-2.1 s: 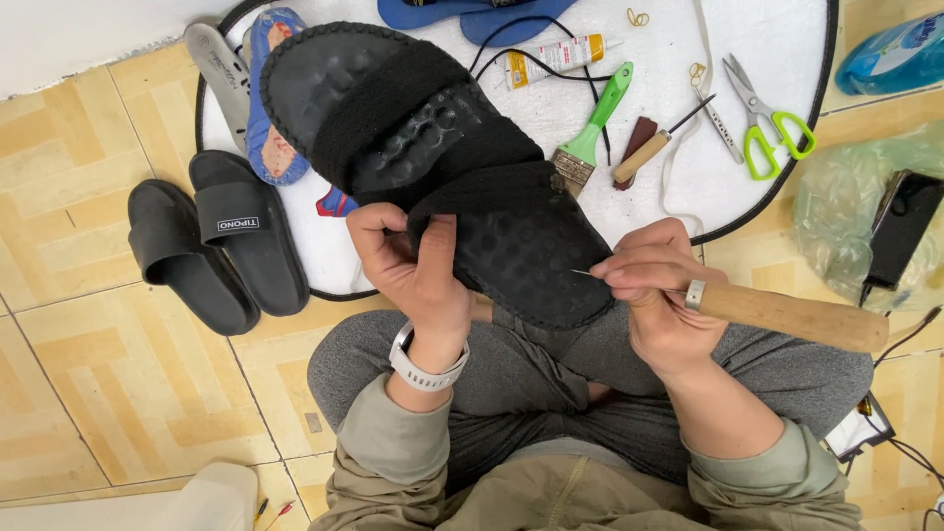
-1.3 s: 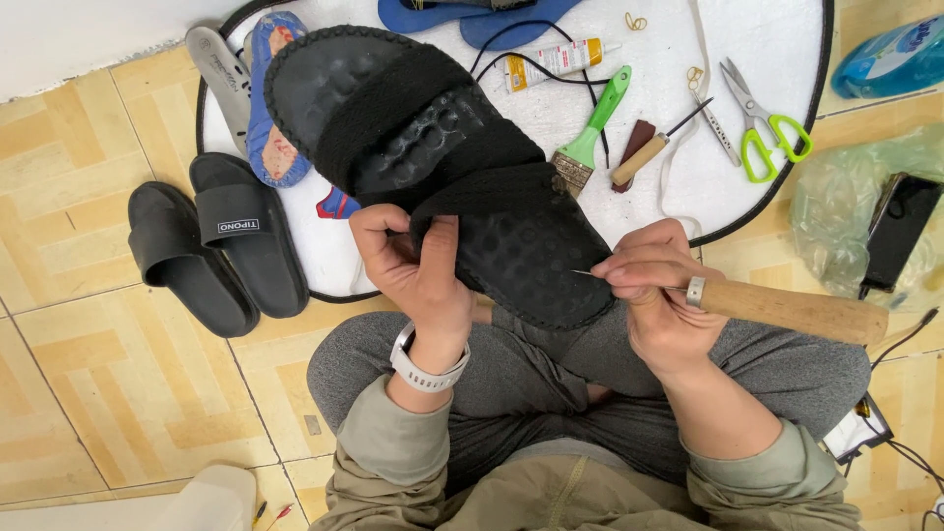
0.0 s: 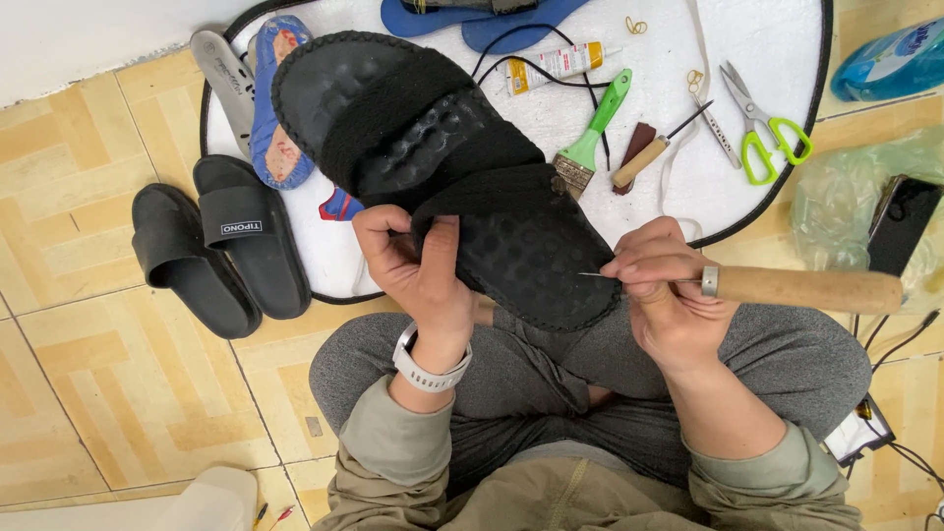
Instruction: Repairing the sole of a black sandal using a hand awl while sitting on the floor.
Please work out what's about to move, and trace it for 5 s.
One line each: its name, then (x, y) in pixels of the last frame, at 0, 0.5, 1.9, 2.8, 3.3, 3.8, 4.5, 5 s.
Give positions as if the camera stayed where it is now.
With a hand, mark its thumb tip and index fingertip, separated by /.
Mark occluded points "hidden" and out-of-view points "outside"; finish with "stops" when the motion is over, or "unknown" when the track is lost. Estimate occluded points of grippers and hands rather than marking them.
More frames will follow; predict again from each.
black sandal with crossed fabric straps: (444, 176) (438, 173) (440, 174) (437, 174) (425, 173) (423, 171) (430, 171) (440, 172)
hand awl with thick wooden handle: (755, 286) (748, 299) (750, 298) (760, 290) (737, 316) (734, 311) (739, 286) (743, 309)
left hand: (438, 209)/(404, 233) (429, 208)/(395, 231) (428, 209)/(394, 233) (425, 206)/(392, 232) (411, 208)/(380, 241) (413, 207)/(382, 240) (418, 203)/(386, 233) (427, 205)/(395, 232)
right hand: (633, 277)/(622, 280) (613, 291)/(610, 291) (620, 291)/(612, 291) (632, 292)/(619, 291) (609, 298)/(602, 298) (612, 300)/(603, 298) (613, 305)/(605, 300) (617, 282)/(609, 280)

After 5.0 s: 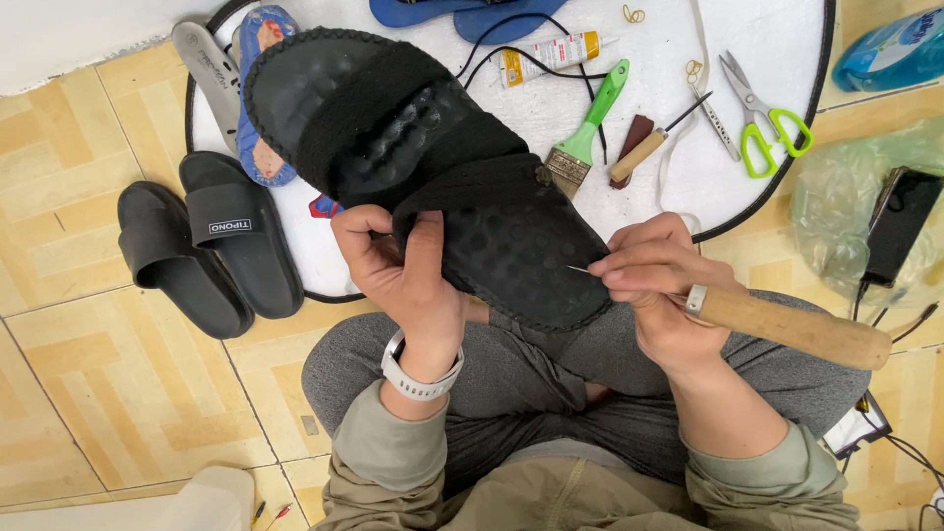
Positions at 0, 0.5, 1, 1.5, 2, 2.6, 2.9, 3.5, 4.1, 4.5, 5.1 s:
black sandal with crossed fabric straps: (428, 173) (421, 173) (423, 175) (423, 175) (424, 174) (427, 174) (438, 172) (461, 182) (465, 180) (458, 186) (460, 172)
hand awl with thick wooden handle: (743, 314) (741, 314) (735, 322) (736, 318) (734, 318) (738, 321) (734, 315) (737, 329) (741, 329) (765, 341) (733, 255)
left hand: (415, 208)/(382, 236) (415, 211)/(381, 237) (415, 211)/(378, 238) (411, 213)/(377, 242) (418, 210)/(382, 236) (418, 206)/(381, 232) (425, 198)/(389, 219) (431, 193)/(399, 212) (430, 190)/(400, 205) (432, 198)/(396, 217) (441, 190)/(406, 211)
right hand: (613, 286)/(605, 283) (613, 289)/(601, 288) (608, 292)/(601, 292) (612, 287)/(603, 287) (606, 287)/(599, 290) (609, 288)/(600, 288) (605, 281)/(598, 283) (612, 298)/(604, 296) (617, 299)/(612, 301) (611, 318)/(607, 315) (594, 257)/(590, 263)

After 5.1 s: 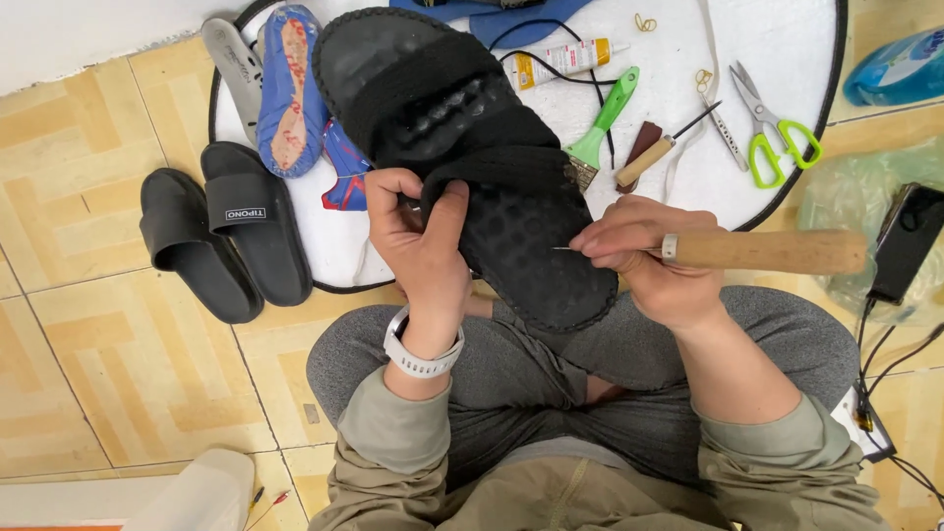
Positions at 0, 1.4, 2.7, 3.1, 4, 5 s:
black sandal with crossed fabric straps: (466, 162) (481, 164) (424, 142) stops
hand awl with thick wooden handle: (723, 249) (725, 240) (657, 295) (652, 302) (654, 307) (650, 309)
left hand: (447, 179)/(413, 197) (458, 174)/(425, 189) (415, 166)/(389, 184) stops
right hand: (589, 248)/(586, 254) (597, 247)/(593, 255) (550, 265)/(552, 260) (548, 268)/(549, 262) stops

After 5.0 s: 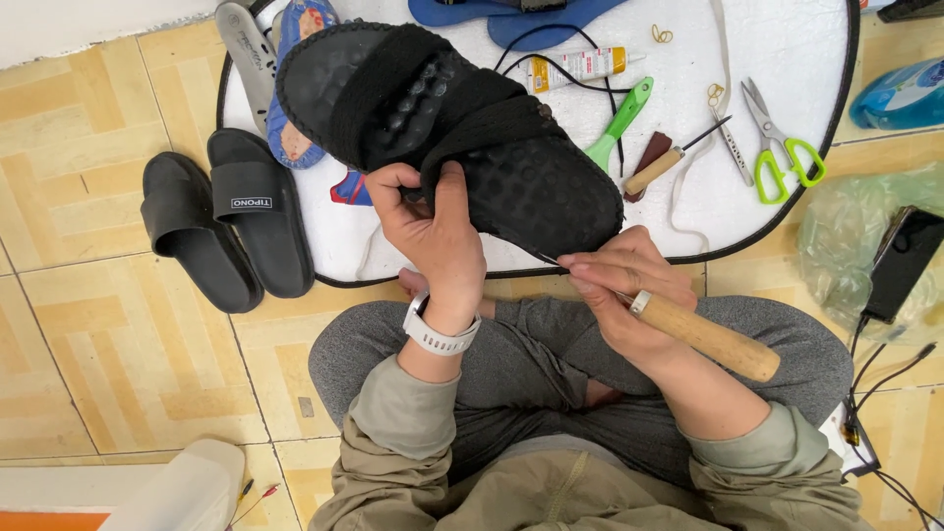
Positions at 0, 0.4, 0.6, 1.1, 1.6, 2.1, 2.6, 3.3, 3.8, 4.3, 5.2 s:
black sandal with crossed fabric straps: (448, 139) (451, 139) (452, 139) (452, 141) (453, 139) (453, 142) (456, 140) (453, 141) (450, 140) (442, 138) (454, 165)
hand awl with thick wooden handle: (668, 317) (674, 315) (671, 317) (670, 318) (671, 318) (667, 321) (675, 323) (665, 317) (668, 320) (764, 255) (671, 112)
right hand: (569, 275)/(569, 271) (574, 273)/(575, 269) (571, 274)/(571, 272) (571, 275)/(572, 271) (569, 275)/(569, 271) (570, 278)/(570, 273) (573, 276)/(574, 274) (572, 270)/(573, 267) (566, 275)/(570, 270) (656, 243)/(642, 247) (630, 149)/(627, 150)

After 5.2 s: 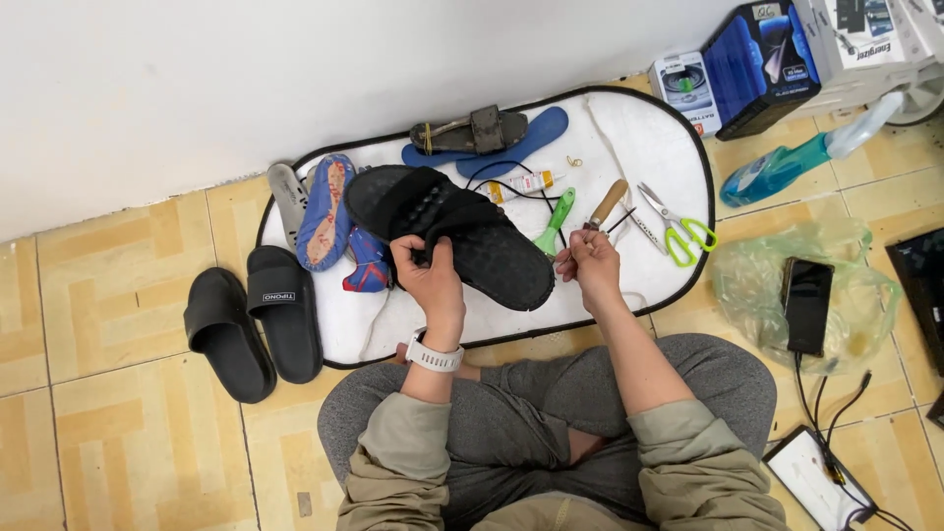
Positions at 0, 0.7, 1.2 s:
left hand: (435, 239)/(419, 248) (448, 241)/(434, 248) (456, 239)/(440, 250)
right hand: (577, 235)/(575, 237) (575, 255)/(581, 242) (560, 256)/(573, 238)

